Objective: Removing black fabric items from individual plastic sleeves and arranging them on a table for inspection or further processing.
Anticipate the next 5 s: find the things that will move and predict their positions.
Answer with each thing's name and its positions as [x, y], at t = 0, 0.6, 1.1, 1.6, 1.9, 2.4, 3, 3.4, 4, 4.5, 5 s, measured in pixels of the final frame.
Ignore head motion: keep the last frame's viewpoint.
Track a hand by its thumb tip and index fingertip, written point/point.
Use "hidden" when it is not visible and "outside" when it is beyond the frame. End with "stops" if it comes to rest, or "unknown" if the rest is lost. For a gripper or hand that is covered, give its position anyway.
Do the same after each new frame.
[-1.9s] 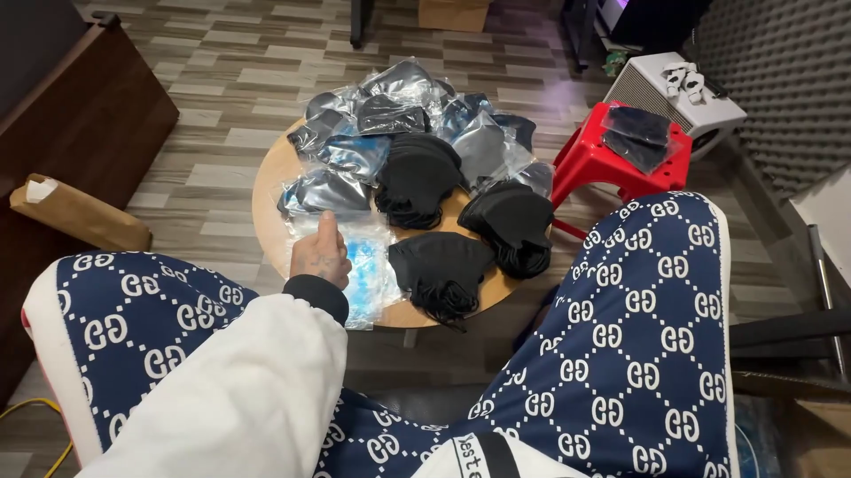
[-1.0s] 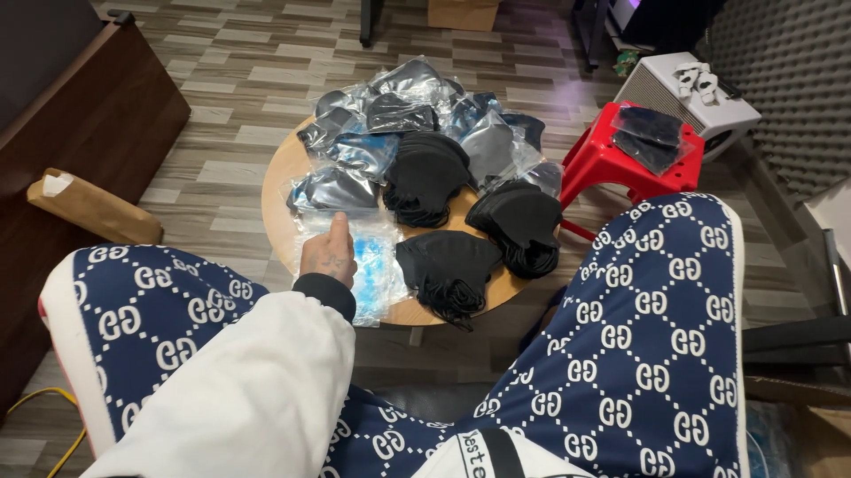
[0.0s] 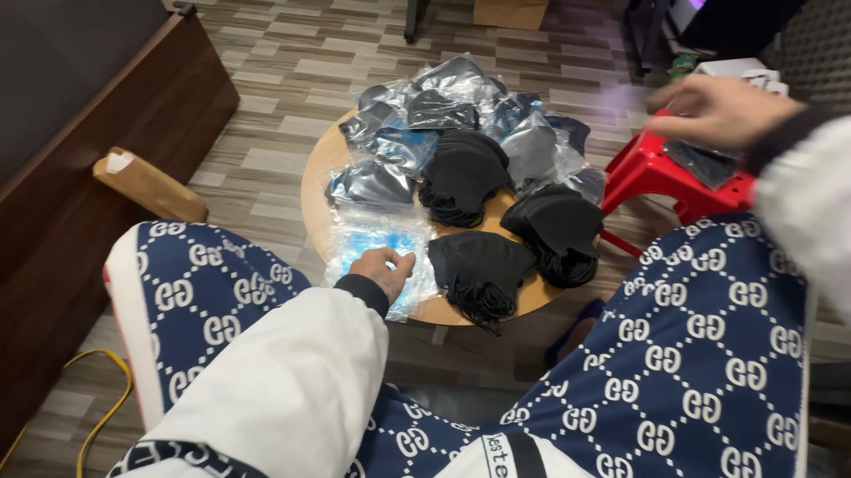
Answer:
thick stack of black fabric masks: [464, 175] [456, 161] [451, 170] [470, 133] [517, 175] [488, 244] [533, 288] stops
left hand: [413, 252]/[406, 276] [409, 253]/[401, 275] [409, 257]/[402, 278] [414, 260]/[407, 279] [414, 257]/[406, 278] [417, 262]/[412, 283] [427, 263]/[421, 284] [432, 263]/[427, 283] [430, 248]/[418, 261] [420, 262]/[401, 268] [417, 260]/[401, 265]

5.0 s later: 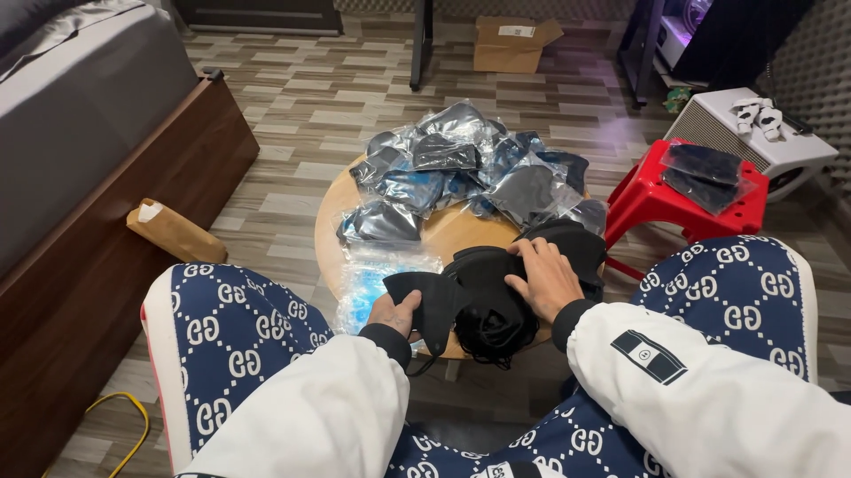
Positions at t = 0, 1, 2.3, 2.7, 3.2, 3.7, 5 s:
small bunch of black fabric masks: [427, 301] [421, 287] [460, 300] [454, 300] [432, 299] stops
left hand: [421, 293]/[406, 298] [427, 275]/[418, 287] [423, 257]/[435, 256] [447, 264]/[449, 280] [417, 279]/[405, 295] [414, 283]/[405, 298] [436, 276]/[429, 287]
right hand: [509, 281]/[512, 253] [498, 269]/[490, 268] [479, 276]/[471, 287] [471, 269]/[464, 280] [497, 282]/[496, 266] [500, 283]/[505, 253] [469, 284]/[474, 281]

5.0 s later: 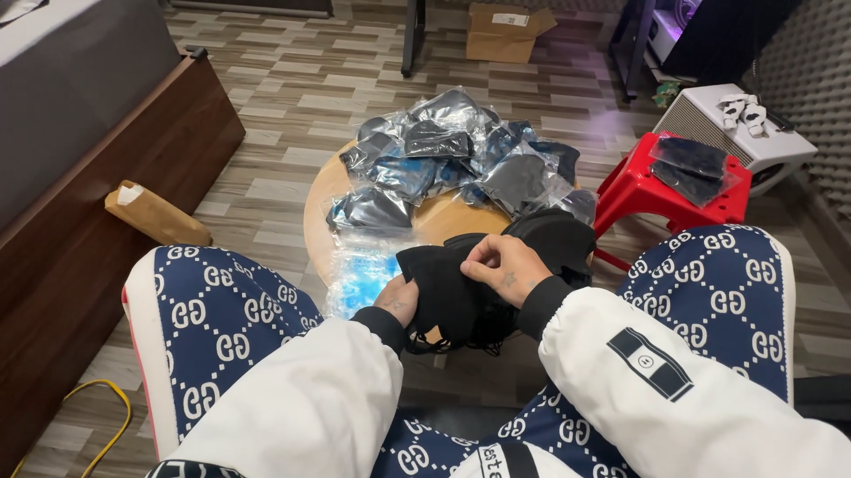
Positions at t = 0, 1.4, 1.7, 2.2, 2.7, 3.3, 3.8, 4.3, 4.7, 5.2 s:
small bunch of black fabric masks: [432, 285] [449, 284] [442, 285] [424, 284] [426, 284] [421, 279] [432, 286] [440, 280] [451, 275] [448, 274]
black fabric mask: hidden hidden hidden hidden hidden [508, 270] [445, 282] hidden hidden hidden
left hand: [430, 261]/[423, 272] [412, 237]/[431, 236] [431, 264]/[419, 281] [411, 264]/[398, 282] [414, 261]/[401, 279] [407, 258]/[398, 270] [435, 253]/[425, 265] [430, 238]/[417, 270] [404, 233]/[414, 224] [410, 226]/[427, 231]
right hand: [463, 269]/[469, 267] [469, 259]/[461, 267] [471, 257]/[469, 265] [497, 276]/[502, 248] [503, 256]/[511, 238] [532, 238]/[525, 235] [465, 260]/[468, 253] [464, 257]/[467, 251] [477, 251]/[469, 257] [470, 243]/[458, 254]

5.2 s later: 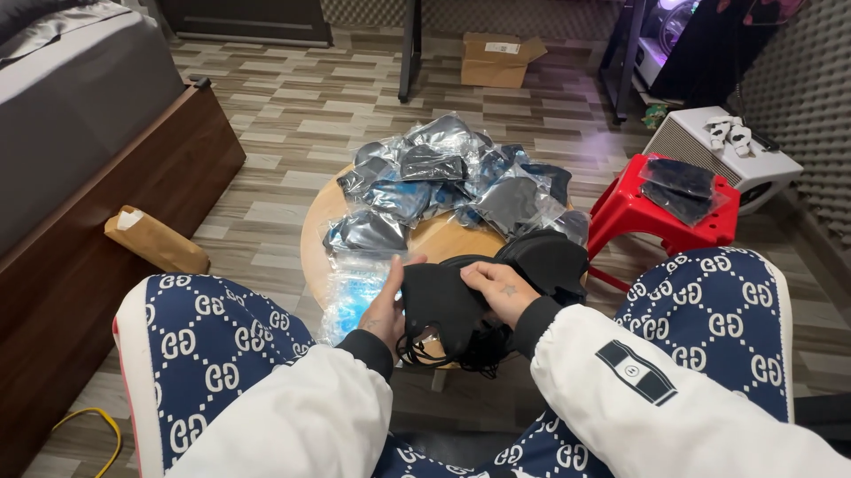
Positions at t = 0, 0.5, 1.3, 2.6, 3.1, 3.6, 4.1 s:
small bunch of black fabric masks: [443, 301] [415, 303] [418, 306] [434, 305] [440, 299] [429, 301] [423, 306]
left hand: [404, 255]/[421, 259] [396, 290]/[387, 301] [403, 291]/[391, 301] [419, 269]/[410, 295] [392, 257]/[409, 250] [413, 284]/[405, 294] [401, 291]/[395, 299]
right hand: [464, 270]/[453, 280] [488, 281]/[490, 263] [498, 272]/[506, 257] [458, 281]/[463, 278] [459, 274]/[451, 288] [463, 267]/[463, 277] [481, 291]/[489, 259]

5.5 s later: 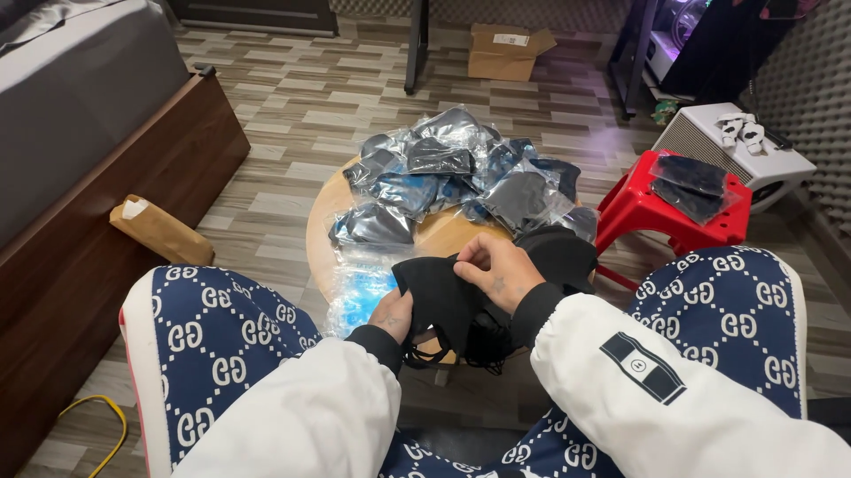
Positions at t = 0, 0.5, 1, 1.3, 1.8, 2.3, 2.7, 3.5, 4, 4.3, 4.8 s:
left hand: [425, 273]/[418, 279] [419, 260]/[412, 286] [403, 253]/[418, 241] [403, 251]/[422, 246] [399, 279]/[394, 290] [404, 278]/[394, 289] [405, 280]/[393, 291] [413, 273]/[406, 280] [413, 248]/[415, 284] [409, 260]/[406, 278] [394, 250]/[414, 242]
right hand: [455, 272]/[459, 264] [459, 269]/[464, 263] [465, 266]/[457, 281] [463, 266]/[457, 282] [484, 277]/[487, 266] [488, 283]/[498, 255] [498, 261]/[505, 254] [449, 274]/[449, 266] [449, 268]/[456, 260] [461, 260]/[461, 273] [459, 265]/[454, 280]

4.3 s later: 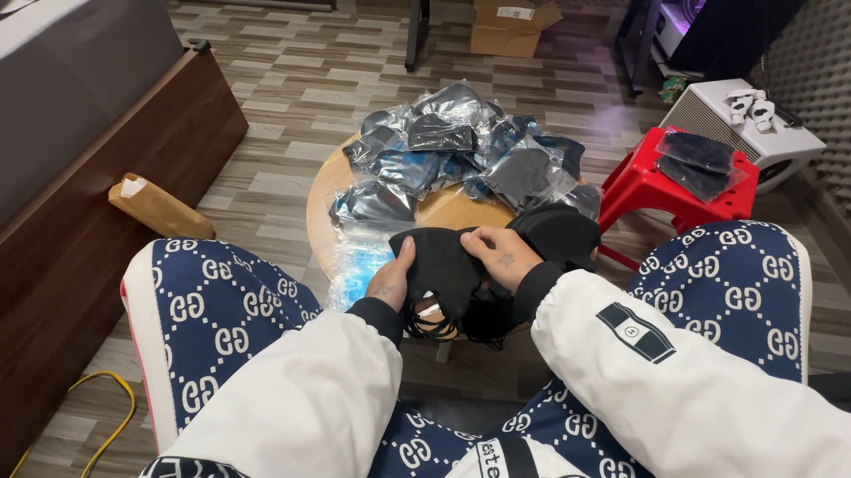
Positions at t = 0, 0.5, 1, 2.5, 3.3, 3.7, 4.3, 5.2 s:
small bunch of black fabric masks: [439, 267] [438, 267] [422, 274] [424, 270] [440, 270] [443, 266] [441, 266] [427, 269]
left hand: [411, 235]/[408, 254] [396, 224]/[416, 217] [413, 252]/[399, 266] [414, 242]/[408, 253] [418, 232]/[407, 258] [399, 219]/[419, 213] [426, 241]/[424, 249] [412, 252]/[399, 260]
right hand: [464, 236]/[463, 249] [462, 240]/[456, 256] [482, 248]/[484, 242] [453, 247]/[451, 242] [460, 233]/[463, 243] [462, 234]/[460, 252] [460, 223]/[461, 242] [501, 254]/[509, 238]

